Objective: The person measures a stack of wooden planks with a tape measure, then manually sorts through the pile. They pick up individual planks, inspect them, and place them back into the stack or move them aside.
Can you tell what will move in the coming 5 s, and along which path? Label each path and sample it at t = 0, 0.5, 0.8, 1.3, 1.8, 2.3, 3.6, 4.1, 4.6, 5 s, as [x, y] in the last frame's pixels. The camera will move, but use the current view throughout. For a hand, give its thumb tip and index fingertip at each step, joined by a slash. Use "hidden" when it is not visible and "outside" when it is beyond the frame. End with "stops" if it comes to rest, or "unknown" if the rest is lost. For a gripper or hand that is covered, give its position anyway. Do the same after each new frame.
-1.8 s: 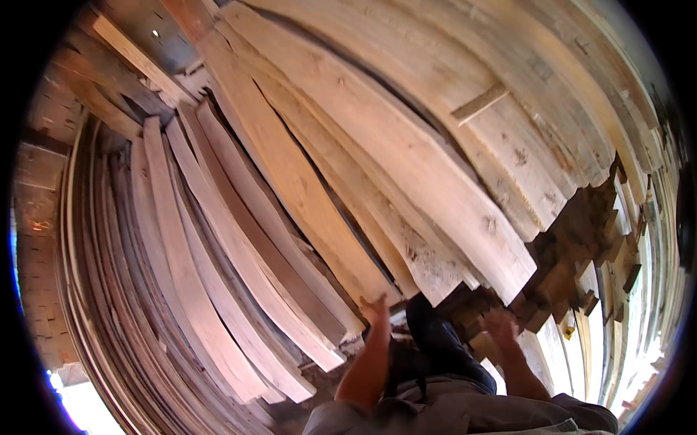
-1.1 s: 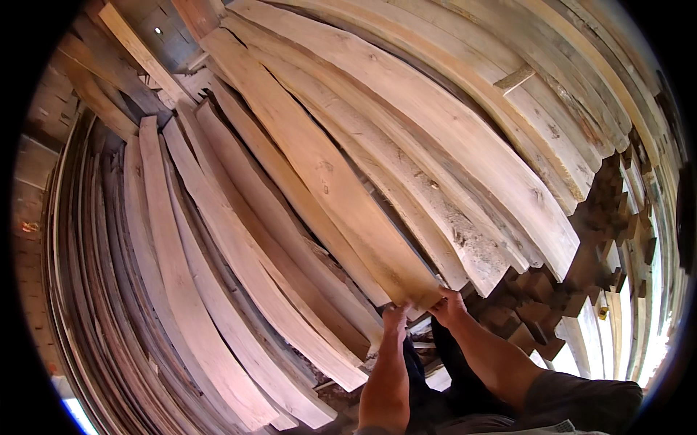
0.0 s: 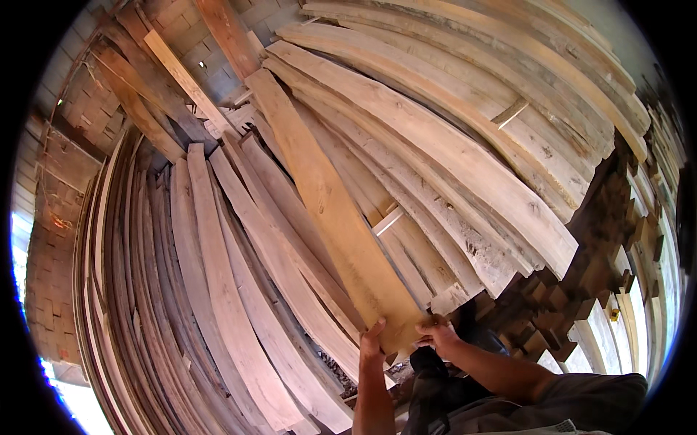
yellowish plank with dark bark edge: [329, 209] [353, 189] [368, 189] [372, 198] [359, 186] [368, 190] [350, 200] [360, 213] [362, 208] [345, 190]
left hand: [383, 320]/[384, 311] [462, 308]/[437, 310] [497, 292]/[472, 293] [462, 305]/[463, 303] [458, 310]/[458, 307] [464, 301]/[460, 300] [444, 321]/[439, 319] [436, 327]/[434, 326] [440, 325]/[439, 324] [412, 342]/[407, 342]
right hand: [418, 326]/[419, 323] [472, 334]/[475, 333] [491, 328]/[505, 313] [485, 310]/[489, 308] [489, 306]/[488, 303] [482, 315]/[485, 310] [471, 317]/[466, 318] [472, 321]/[470, 320] [469, 325]/[467, 325] [506, 320]/[502, 321]

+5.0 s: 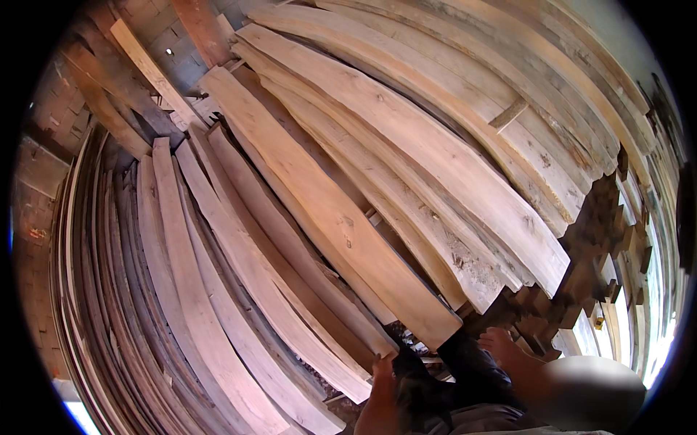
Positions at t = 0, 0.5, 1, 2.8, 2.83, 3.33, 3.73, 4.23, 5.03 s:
pale wavy-edged plank with knot: [419, 141] [419, 141] [419, 141] [426, 167] [424, 169] [367, 191] [369, 185] [345, 177] [338, 199]
left hand: [393, 352]/[387, 351] [368, 372]/[359, 369] [343, 388]/[333, 385] [501, 281]/[488, 283] [494, 284]/[482, 286] [436, 317]/[436, 320] [443, 294]/[438, 304] [424, 303]/[437, 300] [415, 327]/[407, 327]
right hand: [490, 329]/[486, 329] [498, 328]/[495, 332] [484, 319]/[478, 323] [551, 279]/[551, 287] [548, 285]/[548, 293] [493, 347]/[492, 333] [494, 334]/[496, 318] [470, 349]/[481, 322] [489, 338]/[489, 341]

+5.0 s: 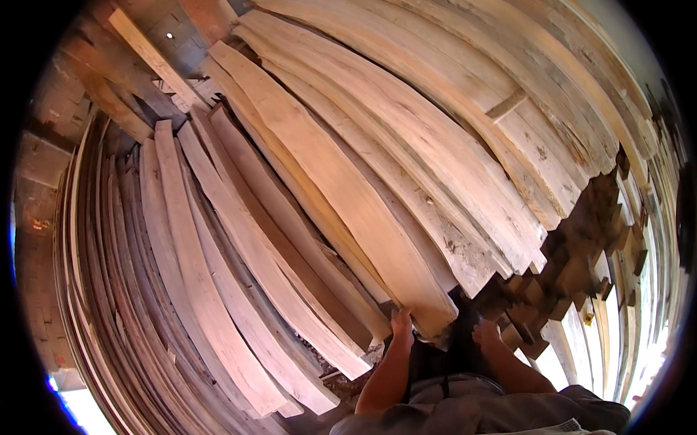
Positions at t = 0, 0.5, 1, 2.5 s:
pale wavy-edged plank with knot: [335, 183] [346, 192] stops
wide pale pinkish plank: [408, 133] [408, 133] [410, 152] [370, 176]
left hand: [408, 307]/[401, 307] [374, 333]/[376, 335] [433, 305]/[431, 304] [422, 283]/[424, 293]
right hand: [479, 322]/[479, 325] [518, 295]/[514, 298] [530, 253]/[526, 254] [490, 282]/[485, 284]

